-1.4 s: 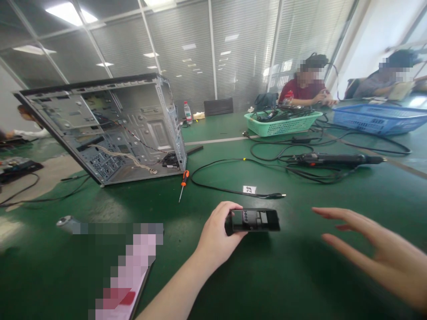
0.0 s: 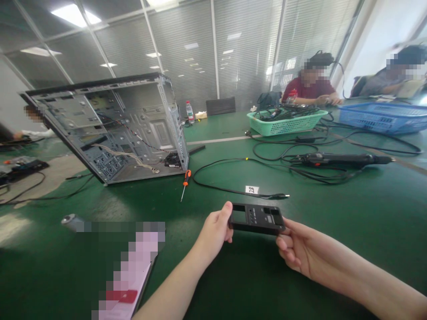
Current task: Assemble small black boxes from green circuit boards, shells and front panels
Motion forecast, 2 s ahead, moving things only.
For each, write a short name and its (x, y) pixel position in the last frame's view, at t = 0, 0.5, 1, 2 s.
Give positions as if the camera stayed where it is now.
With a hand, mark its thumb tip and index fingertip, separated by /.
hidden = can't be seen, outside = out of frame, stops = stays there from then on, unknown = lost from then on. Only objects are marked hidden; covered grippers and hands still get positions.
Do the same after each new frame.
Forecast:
black plastic box shell: (256, 219) (258, 215) (259, 221) (264, 216)
left hand: (231, 200)/(234, 228) (232, 202)/(237, 227) (233, 201)/(241, 219) (237, 208)/(240, 200)
right hand: (273, 223)/(278, 234) (277, 215)/(280, 236) (276, 218)/(271, 231) (289, 227)/(278, 211)

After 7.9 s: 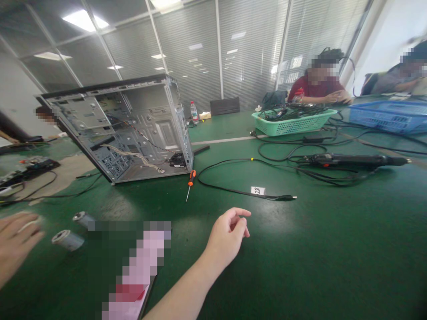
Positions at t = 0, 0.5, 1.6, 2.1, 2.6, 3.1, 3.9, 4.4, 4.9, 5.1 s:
black plastic box shell: hidden (311, 234) (261, 227) (261, 230) (266, 228) (265, 222) (259, 223) (266, 222) (264, 227) (262, 228)
green circuit board: hidden (310, 226) (258, 219) hidden hidden hidden hidden (264, 217) (263, 223) (260, 223)
left hand: (245, 219)/(252, 216) (258, 235)/(258, 208) (258, 234)/(247, 220) (252, 220)/(243, 220) (245, 208)/(248, 227) (237, 202)/(247, 227) (237, 203)/(243, 222) (257, 231)/(248, 203) (255, 239)/(251, 215) (256, 242)/(249, 216)

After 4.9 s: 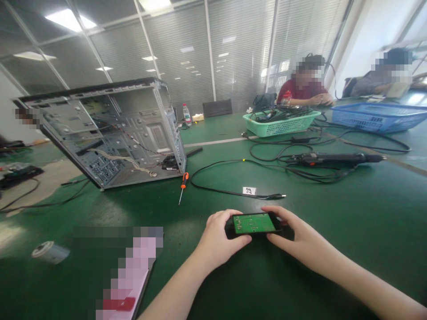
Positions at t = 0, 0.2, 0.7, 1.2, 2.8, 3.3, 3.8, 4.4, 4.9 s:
black plastic box shell: (255, 227) (253, 228) (245, 231) (241, 230) (253, 226) (253, 227) (253, 222) (248, 216) (253, 221)
green circuit board: (254, 223) (251, 224) (245, 223) (243, 224) hidden hidden hidden hidden hidden
left hand: (246, 239)/(242, 216) (247, 242)/(240, 217) (247, 242)/(239, 218) (248, 241)/(240, 220) (249, 244)/(240, 220) (250, 244)/(239, 220) (247, 239)/(241, 216) (241, 227)/(238, 208) (245, 235)/(242, 212)
right hand: (271, 233)/(263, 210) (269, 235)/(261, 210) (243, 227)/(237, 217) (239, 228)/(233, 219) unknown

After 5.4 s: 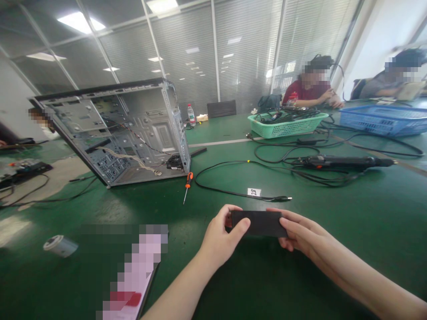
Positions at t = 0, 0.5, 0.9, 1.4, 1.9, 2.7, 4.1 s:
left hand: (247, 219)/(243, 214) (234, 205)/(241, 233) (233, 204)/(241, 234) (233, 204)/(241, 233) (240, 216)/(249, 212) (239, 233)/(243, 209) (235, 235)/(242, 221)
right hand: (279, 217)/(268, 213) (277, 216)/(278, 238) (277, 216)/(274, 238) (276, 215)/(278, 241) (278, 210)/(269, 217) (274, 227)/(270, 211) (278, 235)/(275, 214)

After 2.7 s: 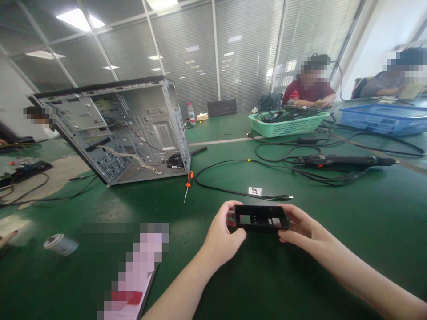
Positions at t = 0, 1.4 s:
left hand: (240, 232)/(244, 208) (236, 234)/(243, 220)

